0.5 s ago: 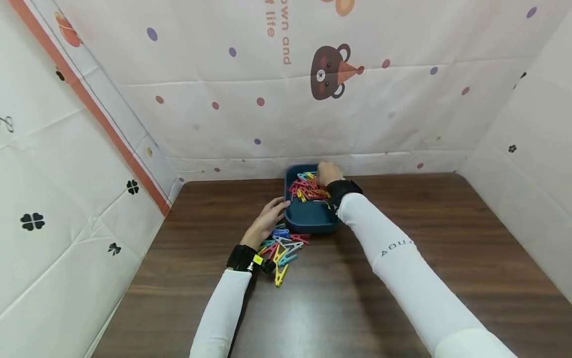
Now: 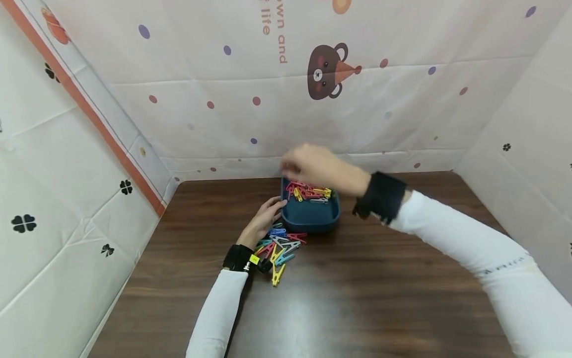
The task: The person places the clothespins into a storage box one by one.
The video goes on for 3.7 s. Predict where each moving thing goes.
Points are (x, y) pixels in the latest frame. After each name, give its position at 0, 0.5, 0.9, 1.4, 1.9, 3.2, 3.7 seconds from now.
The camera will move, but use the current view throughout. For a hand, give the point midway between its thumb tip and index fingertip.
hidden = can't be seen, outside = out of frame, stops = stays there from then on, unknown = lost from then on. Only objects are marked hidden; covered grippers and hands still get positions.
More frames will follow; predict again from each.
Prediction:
yellow clothespin: (277, 274) (275, 278) (293, 294) (290, 191) hidden hidden hidden
right hand: (286, 178) (286, 284) (294, 293) (294, 196) (316, 169) (338, 181) (334, 182)

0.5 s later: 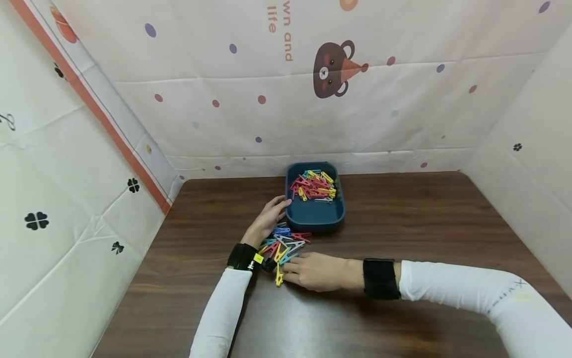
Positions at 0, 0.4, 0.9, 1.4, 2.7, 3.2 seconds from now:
yellow clothespin: (280, 277) (298, 293) (294, 191) hidden hidden hidden
right hand: (291, 284) (299, 293) (299, 195) (321, 169) (343, 180) (339, 182)

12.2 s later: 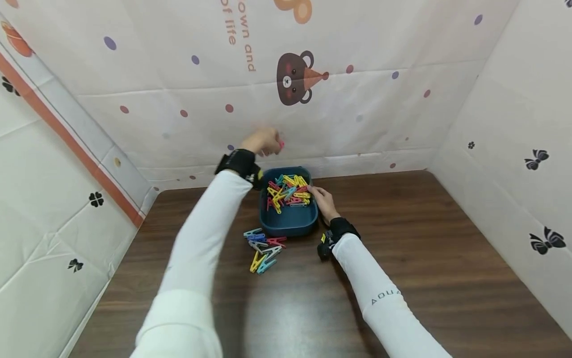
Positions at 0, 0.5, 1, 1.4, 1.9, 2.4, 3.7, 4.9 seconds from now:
light blue clothespin: (253, 234) (253, 234) (253, 234) (251, 232) (233, 233) (279, 158) hidden hidden
dark blue clothespin: (257, 238) (257, 238) (257, 238) (257, 238) (257, 238) (257, 238) hidden (245, 221)

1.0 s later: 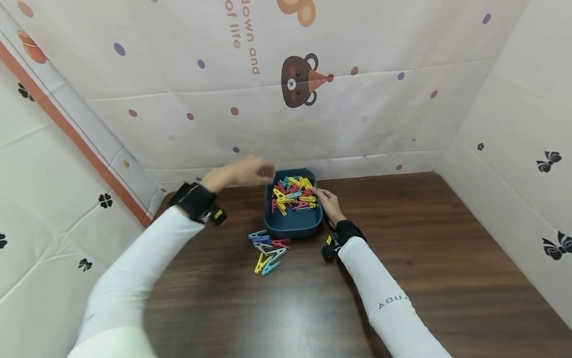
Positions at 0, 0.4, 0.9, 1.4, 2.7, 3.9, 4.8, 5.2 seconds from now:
light blue clothespin: (257, 235) (255, 234) (238, 235) (284, 160) hidden hidden hidden hidden
dark blue clothespin: (262, 240) (262, 240) (262, 240) (262, 240) hidden (249, 223) (288, 194) (302, 183)
left hand: (274, 182) (254, 240) (238, 236) (290, 163) unknown

